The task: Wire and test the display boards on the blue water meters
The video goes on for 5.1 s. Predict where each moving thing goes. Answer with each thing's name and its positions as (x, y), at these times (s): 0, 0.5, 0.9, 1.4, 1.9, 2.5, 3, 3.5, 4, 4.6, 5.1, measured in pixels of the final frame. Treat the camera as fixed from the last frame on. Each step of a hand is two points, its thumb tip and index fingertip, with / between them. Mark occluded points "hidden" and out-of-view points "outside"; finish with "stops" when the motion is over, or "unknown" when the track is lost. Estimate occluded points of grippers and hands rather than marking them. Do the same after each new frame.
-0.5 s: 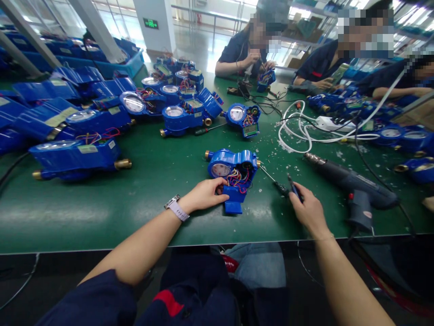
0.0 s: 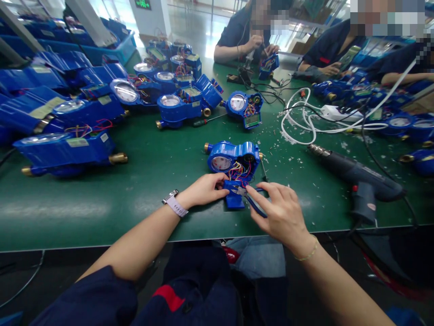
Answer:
blue-handled cutting pliers: (252, 198) (247, 194) (245, 193) (242, 190) (242, 189) (239, 187) (242, 188) (239, 188) (240, 188) (236, 186) (241, 188)
right hand: (254, 203)/(247, 187) (250, 198)/(243, 184) (250, 196)/(243, 184) (249, 195)/(240, 181) (249, 192)/(239, 181) (248, 190)/(239, 181) stops

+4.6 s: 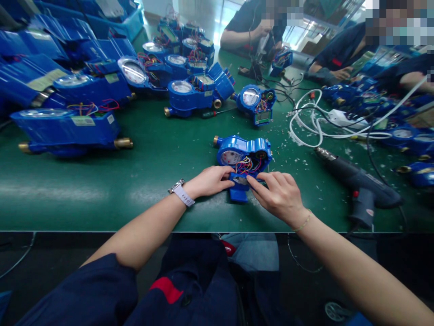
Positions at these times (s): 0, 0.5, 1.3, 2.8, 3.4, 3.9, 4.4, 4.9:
blue-handled cutting pliers: (250, 182) (254, 185) (252, 184) (272, 206) (270, 194) (259, 202) (255, 192) (252, 186)
right hand: (256, 186)/(248, 178) (254, 188)/(250, 177) (256, 187)/(251, 180) (265, 210)/(266, 198) (267, 198)/(262, 189) (255, 203)/(257, 191) (255, 194)/(254, 183) (254, 188)/(252, 179)

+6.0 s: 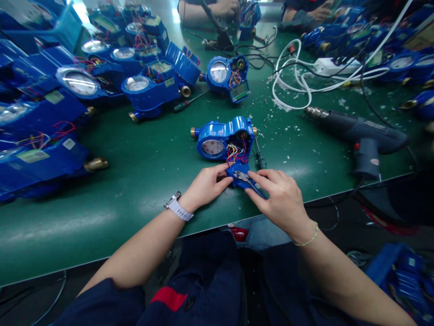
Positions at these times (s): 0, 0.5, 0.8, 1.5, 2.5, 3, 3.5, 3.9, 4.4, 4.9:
blue display module with flap: (239, 176) (237, 175) (236, 176) (226, 176) stops
blue-handled cutting pliers: (252, 183) (251, 183) (250, 183) (252, 163) (236, 158) (238, 162) (249, 156) (250, 161) (247, 156) (252, 158)
left hand: (233, 179)/(237, 168) (235, 180)/(237, 172) (231, 179)/(235, 169) (227, 168)/(228, 161) (226, 170)/(230, 170) stops
right hand: (247, 188)/(248, 174) (248, 186)/(247, 176) (246, 187)/(241, 177) (251, 165)/(242, 155) (242, 158)/(234, 153) (243, 160)/(235, 156) (248, 159)/(241, 151) (249, 163)/(251, 158) (264, 158)/(250, 159) (253, 163)/(256, 160)

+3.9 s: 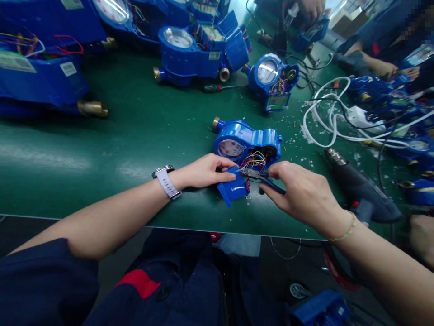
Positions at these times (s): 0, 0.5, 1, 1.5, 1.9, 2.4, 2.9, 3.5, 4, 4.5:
blue-handled cutting pliers: (265, 180) (265, 174) (269, 179) (257, 174) (256, 177) (258, 177) (264, 176) (267, 175) (258, 174) (256, 181)
right hand: (263, 182)/(268, 177) (283, 184)/(267, 179) (269, 185)/(273, 182) (266, 175)/(254, 165) (266, 175)/(253, 168) (258, 182)/(255, 170) (270, 180)/(264, 174) (278, 179)/(271, 181) (272, 177)/(270, 177) (274, 185)/(274, 193)

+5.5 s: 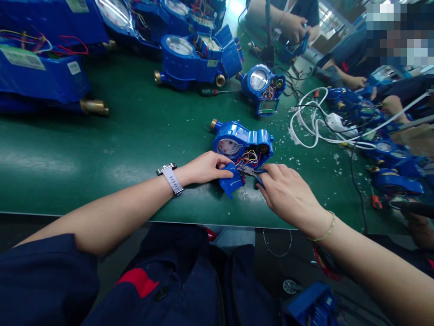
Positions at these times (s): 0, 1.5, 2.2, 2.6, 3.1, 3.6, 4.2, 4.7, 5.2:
blue display module with flap: (231, 179) (235, 181) (233, 183) (232, 180) (231, 179) (229, 181) (236, 185) stops
blue-handled cutting pliers: (256, 174) (275, 197) (263, 204) (243, 192) (246, 199) (255, 201) (264, 201) (253, 204) (252, 202)
left hand: (235, 176)/(232, 175) (232, 176)/(236, 165) (233, 171)/(235, 168) (227, 167)/(222, 167) (227, 155)/(221, 164) (229, 177)/(231, 167) (235, 184)/(233, 176) (237, 184)/(237, 172) (239, 184)/(237, 172)
right hand: (260, 184)/(263, 183) (270, 203)/(277, 205) (253, 205)/(252, 195) (242, 197)/(238, 186) (243, 201)/(241, 196) (249, 203)/(250, 197) (258, 203)/(257, 197) (248, 208)/(250, 202) (248, 206)/(254, 192)

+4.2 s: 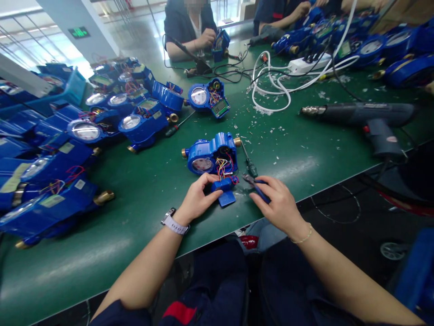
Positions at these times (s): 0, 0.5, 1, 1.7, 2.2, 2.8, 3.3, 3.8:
blue-handled cutting pliers: (258, 188) (249, 197) (246, 196) (243, 189) (244, 192) (241, 183) (239, 181) (248, 175)
left hand: (222, 190)/(218, 184) (224, 189)/(221, 179) (224, 188)/(221, 179) (226, 188)/(219, 180) (225, 188)/(220, 178) (220, 186)/(218, 177) stops
right hand: (252, 194)/(251, 188) (246, 203)/(247, 196) (246, 202)/(243, 187) (244, 194)/(239, 181) (244, 195)/(239, 182) (245, 183)/(235, 178) (243, 183)/(234, 176) (248, 180)/(239, 170)

